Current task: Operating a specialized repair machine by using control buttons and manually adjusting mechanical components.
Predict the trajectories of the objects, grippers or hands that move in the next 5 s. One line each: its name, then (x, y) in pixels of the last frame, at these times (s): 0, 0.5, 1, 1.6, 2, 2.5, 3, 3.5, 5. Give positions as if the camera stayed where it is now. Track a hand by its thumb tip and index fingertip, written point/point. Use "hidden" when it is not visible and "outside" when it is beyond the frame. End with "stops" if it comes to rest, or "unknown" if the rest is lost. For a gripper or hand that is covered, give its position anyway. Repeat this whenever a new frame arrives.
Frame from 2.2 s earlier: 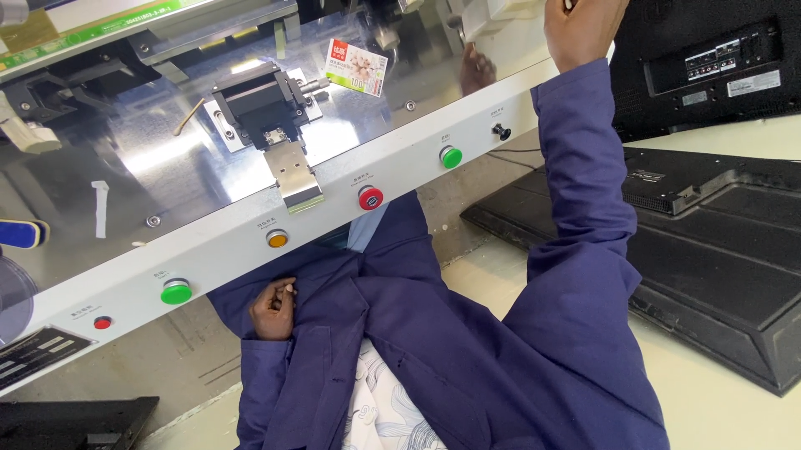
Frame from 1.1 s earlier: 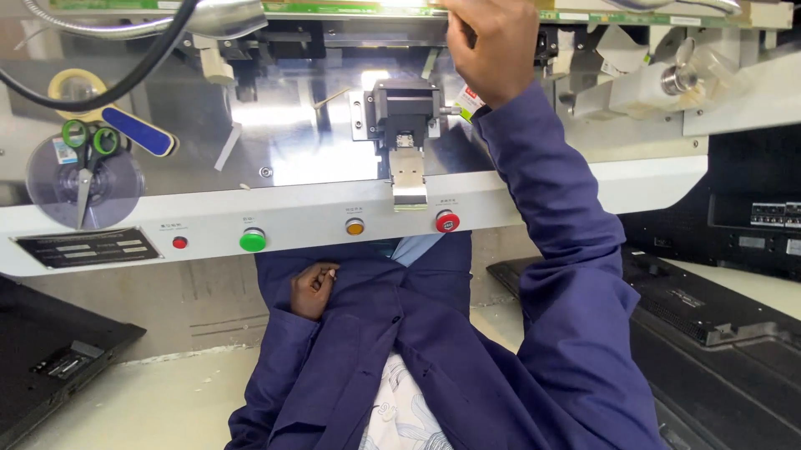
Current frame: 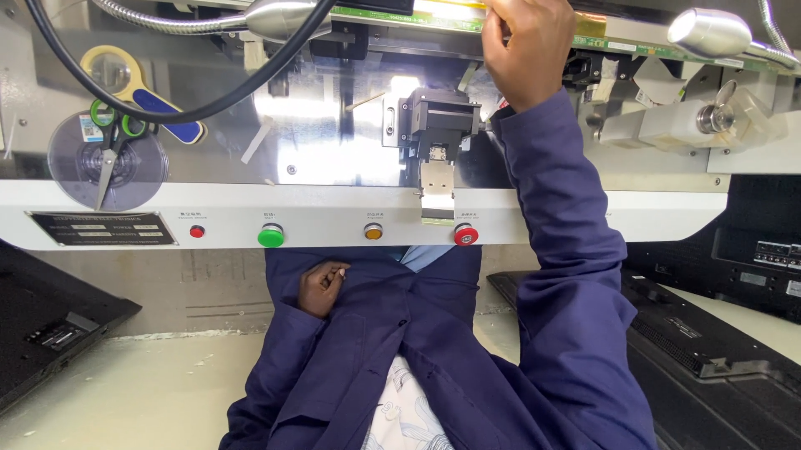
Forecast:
right hand: (497, 11)/(506, 35) (484, 11)/(494, 36) (515, 10)/(529, 36) (491, 17)/(491, 33) (474, 15)/(475, 32) (479, 14)/(462, 15) (514, 11)/(516, 29) (521, 11)/(529, 35) (476, 13)/(449, 2)

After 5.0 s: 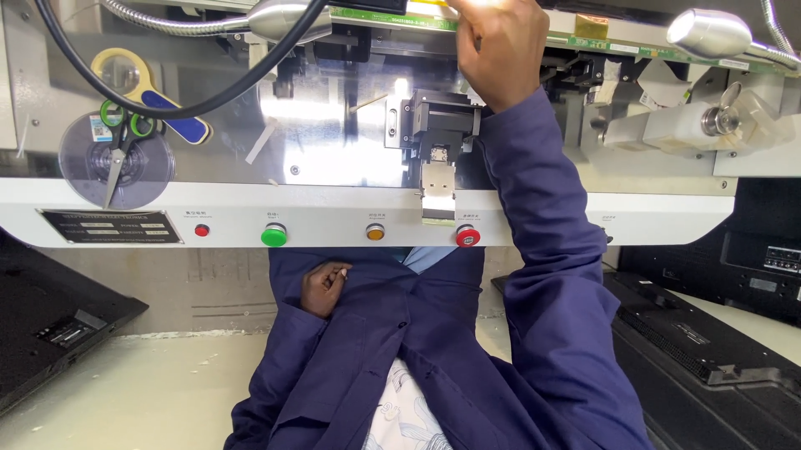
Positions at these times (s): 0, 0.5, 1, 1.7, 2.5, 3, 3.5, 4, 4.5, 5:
wooden cotton swab: hidden (545, 83) (561, 171) stops
black micrometer positioning stage with metal clamp: (441, 132) (441, 132) (441, 132) (457, 134) (462, 122) (457, 112) (452, 103) stops
left hand: (342, 269)/(349, 266) (345, 270)/(352, 267) (391, 201)/(405, 188) (466, 163)/(463, 141) (488, 77)/(459, 108) (487, 54)/(460, 94) (478, 34)/(443, 72) (460, 51)/(463, 58) (459, 48)/(468, 47) (458, 50)/(467, 48)
right hand: (477, 16)/(450, 5) (561, 94)/(552, 75) (497, 174)/(495, 164) (488, 173)/(481, 150) (508, 100)/(489, 110) (493, 81)/(490, 107) (487, 61)/(493, 92) (487, 53)/(491, 83) (483, 51)/(478, 76) (484, 53)/(476, 75)

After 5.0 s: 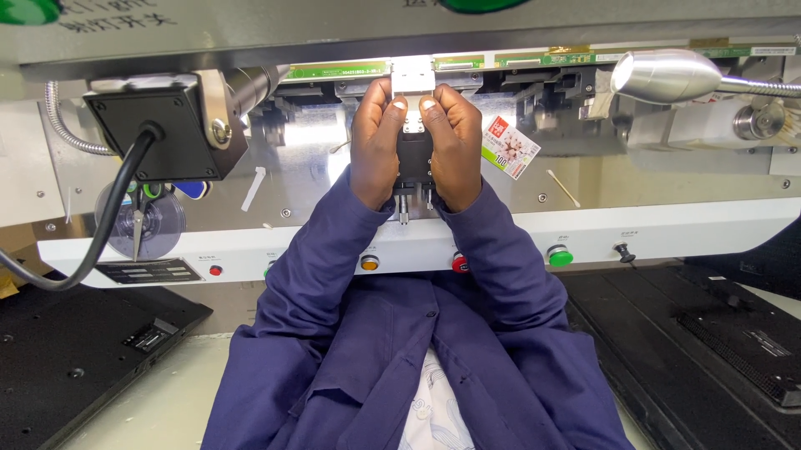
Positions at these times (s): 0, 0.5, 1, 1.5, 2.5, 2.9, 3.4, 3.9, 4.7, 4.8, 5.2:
right hand: (427, 101)/(423, 123) (426, 100)/(414, 117) (435, 102)/(435, 133) (403, 233)/(401, 253) (401, 217)/(403, 222) (398, 217)/(400, 227) (398, 217)/(402, 222) (414, 212)/(410, 211) (474, 156)/(467, 152) stops

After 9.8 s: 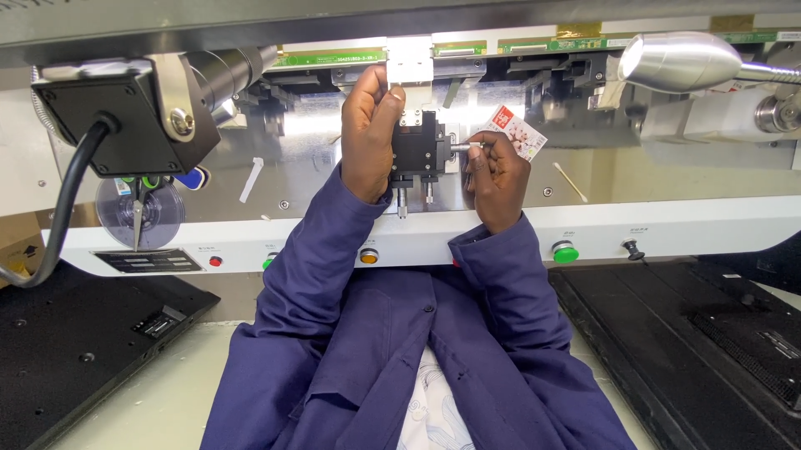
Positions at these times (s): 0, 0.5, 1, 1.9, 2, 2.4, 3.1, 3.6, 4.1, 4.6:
left hand: (397, 90)/(400, 100) (398, 88)/(410, 87) (398, 89)/(409, 88) (398, 90)/(409, 85) (398, 89)/(408, 87) (397, 88)/(410, 80) (397, 88)/(409, 82) (398, 87)/(409, 82) (398, 85)/(410, 79) (390, 98)/(389, 76)

